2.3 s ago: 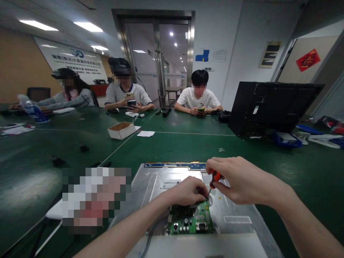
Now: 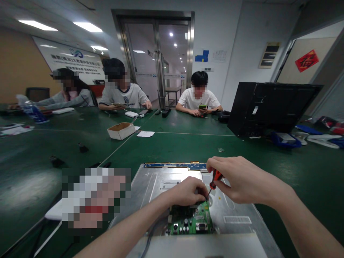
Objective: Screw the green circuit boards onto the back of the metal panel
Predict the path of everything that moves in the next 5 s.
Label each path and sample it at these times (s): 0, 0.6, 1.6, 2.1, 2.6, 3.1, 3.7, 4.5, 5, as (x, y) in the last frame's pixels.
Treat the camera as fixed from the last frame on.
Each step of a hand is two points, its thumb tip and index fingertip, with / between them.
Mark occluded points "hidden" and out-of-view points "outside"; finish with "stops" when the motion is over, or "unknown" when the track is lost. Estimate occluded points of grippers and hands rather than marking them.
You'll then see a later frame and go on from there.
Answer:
right hand: (216, 180)/(210, 177) (215, 178)/(212, 175) (212, 179)/(213, 175) (212, 181)/(214, 178) (214, 181)/(211, 176) (215, 181)/(211, 176) (216, 181)/(211, 178) (211, 177)/(212, 173) (209, 177)/(213, 175)

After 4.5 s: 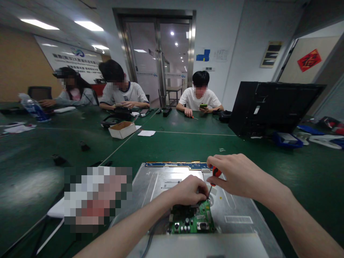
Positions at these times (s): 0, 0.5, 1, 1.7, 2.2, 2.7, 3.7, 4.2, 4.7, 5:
right hand: (212, 176)/(214, 173) (211, 177)/(215, 175) (213, 179)/(213, 176) (218, 180)/(211, 175) (218, 180)/(212, 176) (217, 182)/(211, 180) (217, 182)/(211, 176) (215, 178)/(211, 171) (212, 175)/(216, 177) (216, 182)/(212, 176)

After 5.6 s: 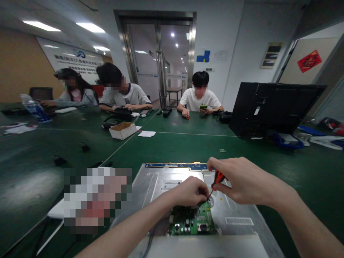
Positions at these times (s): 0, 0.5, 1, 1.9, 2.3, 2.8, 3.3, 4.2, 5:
right hand: (216, 185)/(213, 176) (218, 183)/(213, 175) (219, 181)/(214, 177) (216, 178)/(213, 176) (214, 178)/(214, 177) (212, 178)/(213, 177) (212, 178)/(216, 178) (212, 181)/(215, 177) (213, 181)/(214, 175)

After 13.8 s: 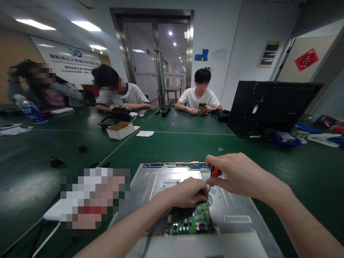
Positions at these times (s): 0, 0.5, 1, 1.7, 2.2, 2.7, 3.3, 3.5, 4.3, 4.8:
orange and black screwdriver: (213, 176) (214, 177) (213, 177) (214, 177) (213, 177) (213, 177) (213, 177) (214, 177) (215, 175) (220, 169)
left hand: (202, 201)/(205, 201) (202, 201)/(205, 201) (203, 201)/(206, 200) (202, 201)/(205, 200) (203, 201)/(206, 201) (203, 201)/(206, 201) (203, 200)/(206, 201) (203, 200)/(206, 202) (203, 201)/(205, 201) (189, 173)/(193, 174)
right hand: (212, 179)/(212, 172) (218, 179)/(211, 176) (215, 179)/(213, 175) (215, 177)/(215, 174) (212, 179)/(212, 174) (211, 178)/(212, 174) (213, 178)/(211, 175) (212, 178)/(212, 173) (214, 175)/(213, 172) (218, 170)/(220, 166)

